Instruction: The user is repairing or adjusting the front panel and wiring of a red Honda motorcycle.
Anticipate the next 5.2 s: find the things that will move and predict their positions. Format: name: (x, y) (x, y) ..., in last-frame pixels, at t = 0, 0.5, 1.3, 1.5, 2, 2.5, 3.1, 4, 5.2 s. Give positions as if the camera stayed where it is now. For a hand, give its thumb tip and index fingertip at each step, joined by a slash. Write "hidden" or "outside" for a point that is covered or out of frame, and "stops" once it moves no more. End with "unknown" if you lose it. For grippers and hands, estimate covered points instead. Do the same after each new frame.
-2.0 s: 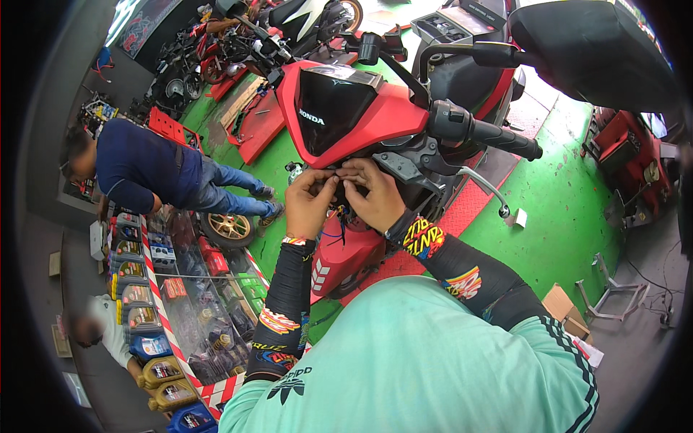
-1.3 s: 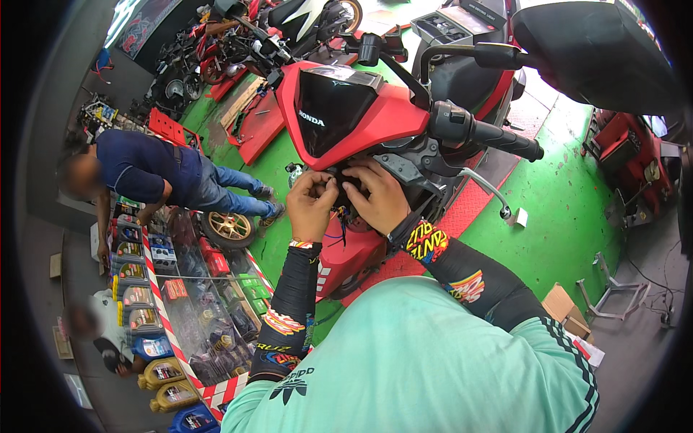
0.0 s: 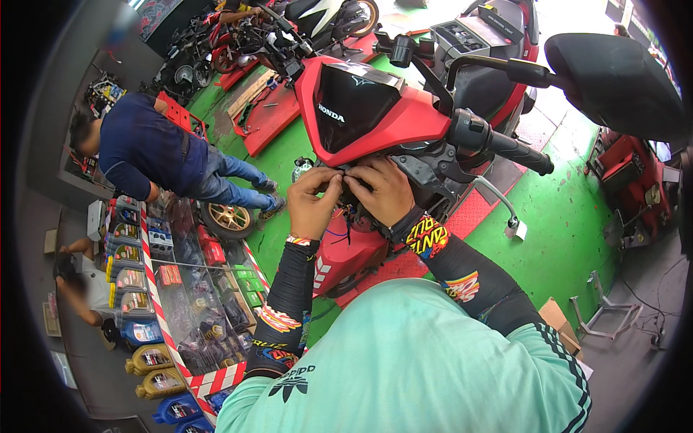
black cable tie: (342, 173) (353, 178) (351, 183) (354, 183) (358, 186) (355, 184) (351, 180) (355, 180) (349, 183)
left hand: (336, 180)/(338, 177) (351, 189)/(344, 185) (341, 195)/(340, 186) (341, 194)/(341, 185) (348, 196)/(343, 190) (338, 196)/(339, 188) (338, 187)/(336, 182) (341, 170)/(337, 170) (337, 182)/(334, 177)
right hand: (353, 181)/(353, 173) (360, 177)/(358, 172) (364, 180)/(365, 174) (366, 186)/(366, 176) (369, 187)/(379, 174) (372, 181)/(374, 174) (366, 173)/(364, 170) (364, 195)/(367, 185) (363, 189)/(363, 183)

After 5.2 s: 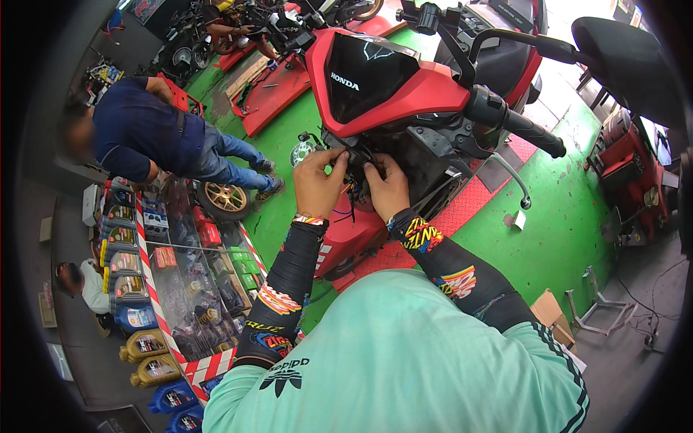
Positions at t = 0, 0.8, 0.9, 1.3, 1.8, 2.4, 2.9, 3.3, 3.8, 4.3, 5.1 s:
black cable tie: (356, 158) (365, 143) (364, 141) (338, 157) (336, 166) (343, 151) (352, 156) (352, 156) hidden hidden (345, 129)
left hand: (345, 155)/(341, 150) (362, 141)/(349, 143) (362, 137)/(350, 141) (328, 149)/(331, 156) (327, 161)/(330, 168) (329, 141)/(335, 149) (338, 150)/(338, 156) (341, 154)/(343, 160) (302, 125)/(302, 126) (348, 122)/(351, 117) (339, 132)/(337, 129)
right hand: (370, 164)/(370, 159) (371, 169)/(371, 146) (372, 169)/(371, 144) (370, 171)/(369, 146) (373, 169)/(372, 148) (372, 169)/(372, 147) (370, 164)/(374, 147) (372, 159)/(372, 148) (363, 145)/(366, 131) (365, 130)/(368, 124) (366, 134)/(368, 130)

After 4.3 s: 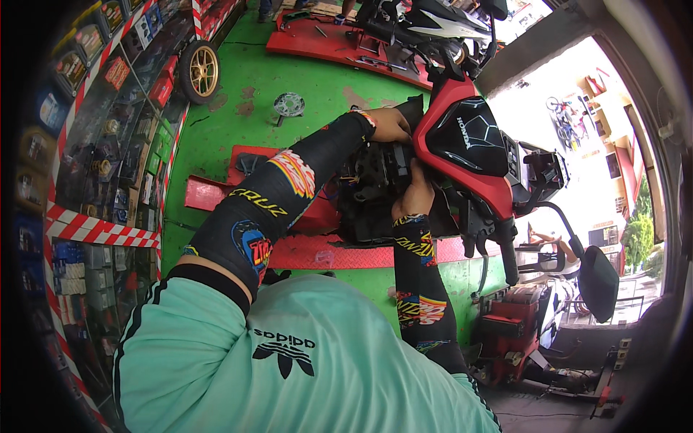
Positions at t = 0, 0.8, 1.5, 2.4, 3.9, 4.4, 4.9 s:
black cable tie: hidden (404, 144) (383, 158) (383, 155) (388, 168) (396, 165) (390, 170)
left hand: (410, 142)/(407, 138) (403, 143)/(399, 138) (372, 152)/(371, 146) (380, 143)/(377, 138) (385, 171)/(372, 180) (395, 166)/(388, 173) (388, 165)/(373, 177)
right hand: (417, 160)/(414, 155) (414, 163)/(411, 159) (402, 185)/(411, 180) (386, 185)/(389, 183) (398, 166)/(401, 162) (400, 166)/(400, 166) (409, 167)/(399, 168)

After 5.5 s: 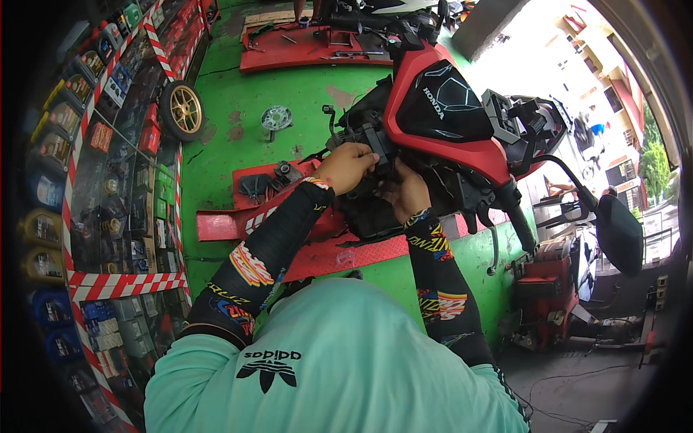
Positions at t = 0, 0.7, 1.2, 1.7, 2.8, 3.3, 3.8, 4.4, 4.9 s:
black cable tie: (380, 160) (377, 160) (375, 162) (374, 158) (358, 133) (365, 127) (353, 127) hidden hidden
left hand: (377, 157)/(368, 170) (371, 158)/(367, 173) (367, 164)/(364, 168) (370, 153)/(366, 166) (358, 134)/(348, 138) (364, 127)/(358, 140) (349, 124)/(343, 139) (220, 303)/(219, 310) (209, 324)/(205, 323)
right hand: (399, 158)/(387, 162) (395, 157)/(399, 168) (385, 154)/(385, 163) (380, 158)/(384, 167) (361, 167)/(376, 129) (364, 165)/(372, 121) (370, 173)/(378, 129) (362, 264)/(361, 256) (248, 160)/(246, 160)

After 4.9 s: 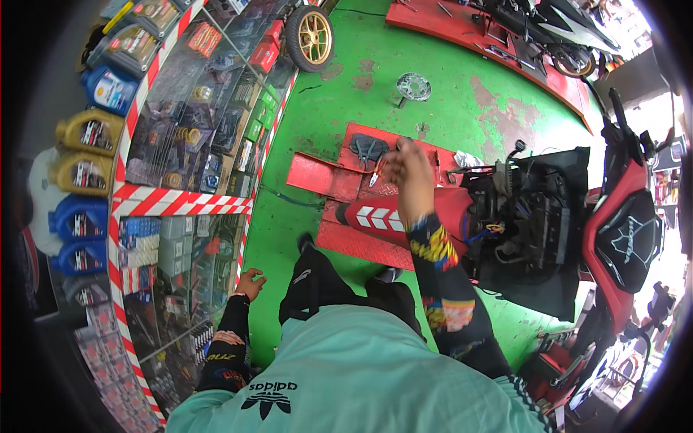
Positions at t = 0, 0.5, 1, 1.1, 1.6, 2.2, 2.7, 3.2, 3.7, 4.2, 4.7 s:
teal-handled cutting pliers: hidden (397, 170) (392, 159) (374, 145) (346, 99) (514, 319) (535, 296) (538, 285) (541, 280) (548, 265) (478, 291)
black cable tie: hidden hidden hidden hidden hidden hidden (533, 240) (534, 235) (542, 206) (544, 213) (471, 171)
left hand: (265, 279)/(260, 274) (224, 264)/(222, 261) (216, 239)/(215, 235) (230, 218)/(230, 212) (311, 95)/(352, 103) (519, 243)/(517, 224) (524, 243)/(515, 244) (523, 238)/(516, 238) (543, 189)/(535, 195) (544, 209)/(538, 211) (456, 166)/(459, 165)
right hand: (405, 151)/(399, 147) (399, 183)/(392, 183) (397, 168)/(387, 172) (388, 155)/(381, 155) (334, 142)/(335, 126) (477, 341)/(487, 314) (510, 329)/(511, 301) (514, 321)/(517, 309) (520, 303)/(518, 275) (533, 284)/(528, 271) (460, 324)/(456, 308)

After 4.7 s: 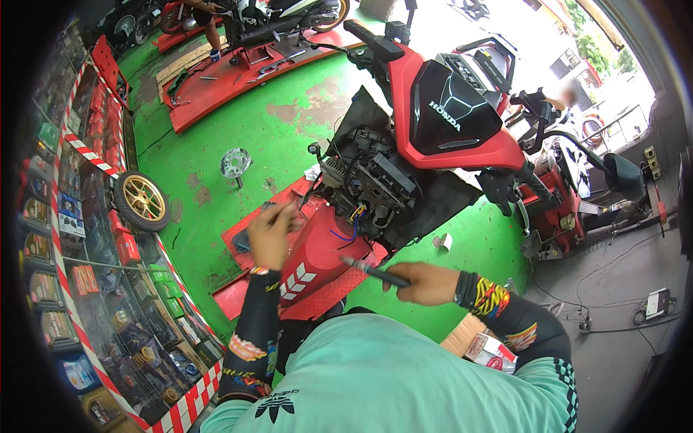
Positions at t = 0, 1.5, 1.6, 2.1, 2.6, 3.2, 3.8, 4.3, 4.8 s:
teal-handled cutting pliers: (376, 272) (262, 243) stops
black cable tie: (301, 202) hidden hidden (254, 210) (345, 182) (348, 188) (357, 186) (355, 189) (352, 191)
left hand: (289, 212)/(292, 208) (210, 378)/(201, 366) (206, 355)/(198, 342) (246, 216)/(250, 205) (345, 184)/(343, 174) (348, 185)/(345, 176) (357, 182)/(349, 167) (352, 180)/(355, 176) (352, 181)/(353, 176)
right hand: (399, 294)/(388, 287) (256, 261)/(266, 260) (245, 268)/(255, 265) (261, 284)/(263, 274) (416, 244)/(436, 231) (379, 232)/(383, 230) (361, 227)/(364, 215) (346, 211)/(361, 197) (340, 218)/(349, 217)

